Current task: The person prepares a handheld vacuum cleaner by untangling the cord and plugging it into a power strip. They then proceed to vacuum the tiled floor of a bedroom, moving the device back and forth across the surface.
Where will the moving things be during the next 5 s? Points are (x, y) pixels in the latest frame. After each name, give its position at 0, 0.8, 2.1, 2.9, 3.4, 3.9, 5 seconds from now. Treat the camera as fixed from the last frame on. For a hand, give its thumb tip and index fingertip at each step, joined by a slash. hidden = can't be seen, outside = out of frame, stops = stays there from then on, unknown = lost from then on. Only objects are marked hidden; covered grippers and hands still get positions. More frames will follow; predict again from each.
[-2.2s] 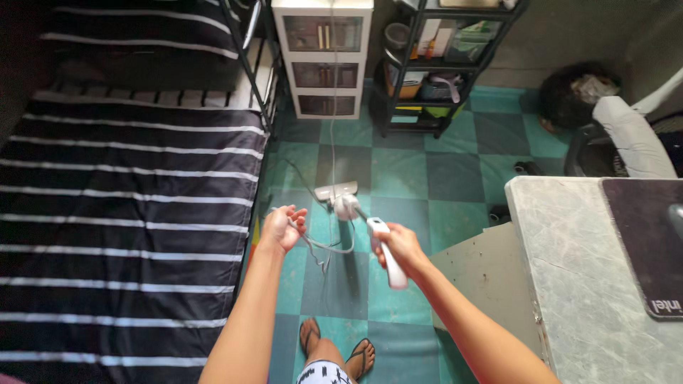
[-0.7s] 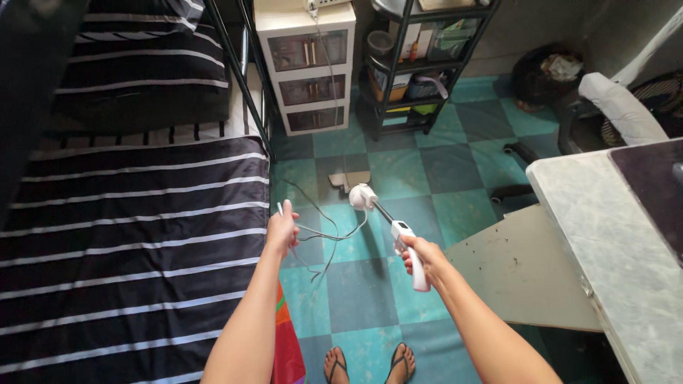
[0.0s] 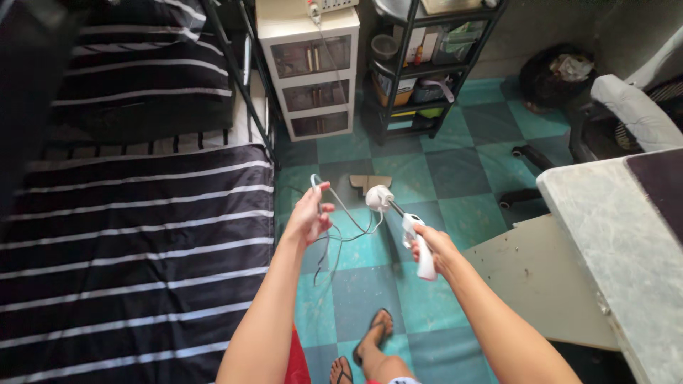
white stick vacuum cleaner: (387, 203) (398, 192) (402, 260) (445, 329) (435, 325) (442, 357) (367, 260)
gray vacuum power cord: (321, 197) (348, 170) (349, 232) (349, 285) (333, 275) (337, 264) (278, 206)
left hand: (317, 188)/(327, 185) (345, 155)/(354, 154) (350, 214)/(363, 222) (352, 277)/(356, 270) (339, 276)/(344, 262) (344, 262)/(348, 255) (287, 206)/(287, 203)
right hand: (414, 224)/(411, 235) (418, 227)/(419, 243) (437, 324)/(434, 323) outside outside outside (417, 327)/(408, 310)

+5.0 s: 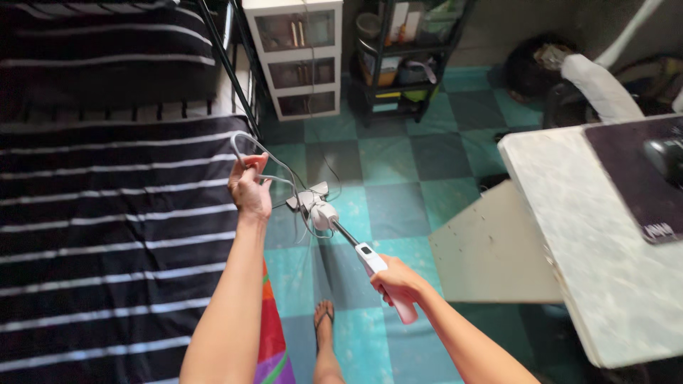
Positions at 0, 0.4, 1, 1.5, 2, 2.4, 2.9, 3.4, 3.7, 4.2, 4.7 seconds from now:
white stick vacuum cleaner: (333, 222) (299, 160) (297, 152) (317, 184) (358, 259) (361, 281) (377, 313) (382, 327) (374, 326) (365, 330) (359, 336)
gray vacuum power cord: (245, 164) (241, 126) (237, 125) (233, 155) (265, 205) (240, 302) (255, 301) (284, 310) (179, 335) (212, 322) outside
left hand: (255, 166)/(254, 161) (250, 138)/(253, 134) (246, 133)/(249, 130) (238, 160)/(245, 157) (257, 210)/(264, 203) (240, 305)/(243, 299) (255, 313)/(252, 290) (283, 299)/(287, 290) (121, 317)/(125, 312) (204, 318)/(214, 303) outside
right hand: (376, 284)/(370, 270) (326, 211)/(327, 205) (329, 201)/(331, 196) (368, 227)/(366, 221) (414, 312)/(413, 304) (390, 335)/(394, 329) (434, 361)/(433, 352) (422, 379)/(422, 368) (414, 377)/(415, 365) (397, 374)/(400, 379) (375, 382)/(384, 382)

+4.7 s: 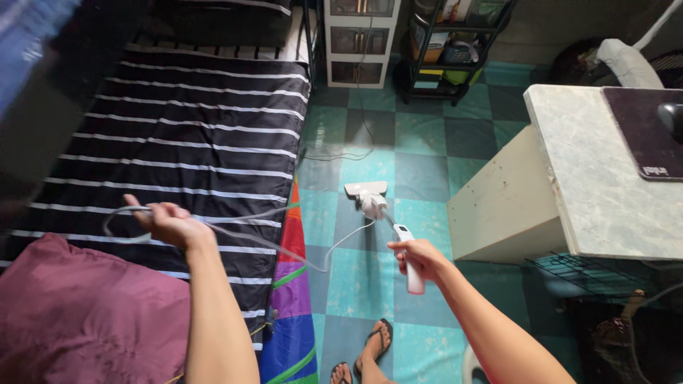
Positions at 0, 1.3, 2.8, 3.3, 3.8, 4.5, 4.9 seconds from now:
white stick vacuum cleaner: (381, 211) (397, 126) (386, 84) (391, 134) (390, 158) (385, 200) (396, 204)
gray vacuum power cord: (181, 218) (325, 146) (339, 90) (330, 141) (329, 170) (329, 189) (319, 210)
left hand: (168, 198)/(152, 188) (326, 138)/(329, 136) (340, 81)/(344, 80) (333, 137)/(337, 134) (332, 161)/(337, 158) (327, 177)/(335, 174) (319, 196)/(329, 195)
right hand: (389, 246)/(396, 249) (430, 161)/(427, 158) (430, 103)/(427, 105) (412, 161)/(417, 161) (408, 188)/(415, 201) (396, 250)/(396, 249) (419, 257)/(419, 267)

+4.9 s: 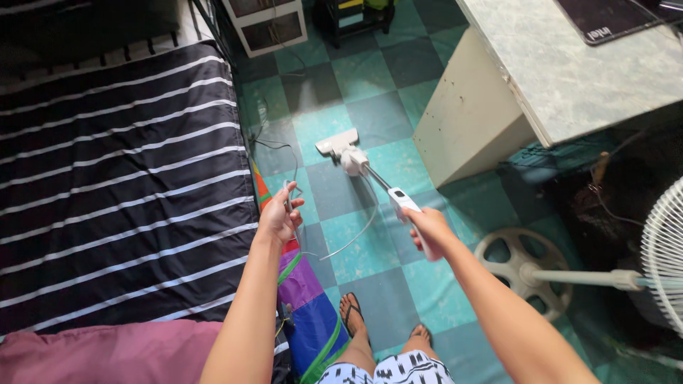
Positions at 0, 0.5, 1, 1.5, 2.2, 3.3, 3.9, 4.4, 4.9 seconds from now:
white stick vacuum cleaner: (364, 169) (376, 195) (437, 291) (362, 228) (316, 213) (460, 357) (465, 334) (435, 280) (420, 260)
gray vacuum power cord: (288, 203) (304, 217) (309, 243) (265, 231) (243, 214) (335, 329) (337, 355) (349, 345) (305, 290)
left hand: (283, 189)/(292, 184) (298, 208)/(306, 199) (307, 236)/(308, 224) (256, 223)/(261, 207) (235, 216)/(235, 200) (329, 325)/(325, 306) (338, 353)/(339, 340) (346, 337)/(348, 322) (301, 281)/(304, 275)
right hand: (404, 213)/(407, 222) (400, 252)/(403, 239) (543, 359)/(506, 321) (429, 282)/(410, 255) (351, 258)/(354, 252) outside outside (461, 334)/(457, 331) (440, 321)/(441, 327)

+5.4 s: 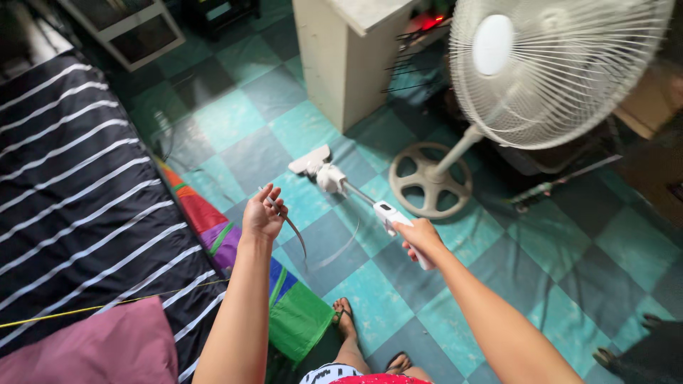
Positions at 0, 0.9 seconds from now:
white stick vacuum cleaner: (343, 185) (367, 228)
gray vacuum power cord: (273, 205) (308, 257)
left hand: (266, 187)/(272, 186) (302, 242)/(304, 235)
right hand: (395, 225)/(400, 235) (383, 259)/(382, 271)

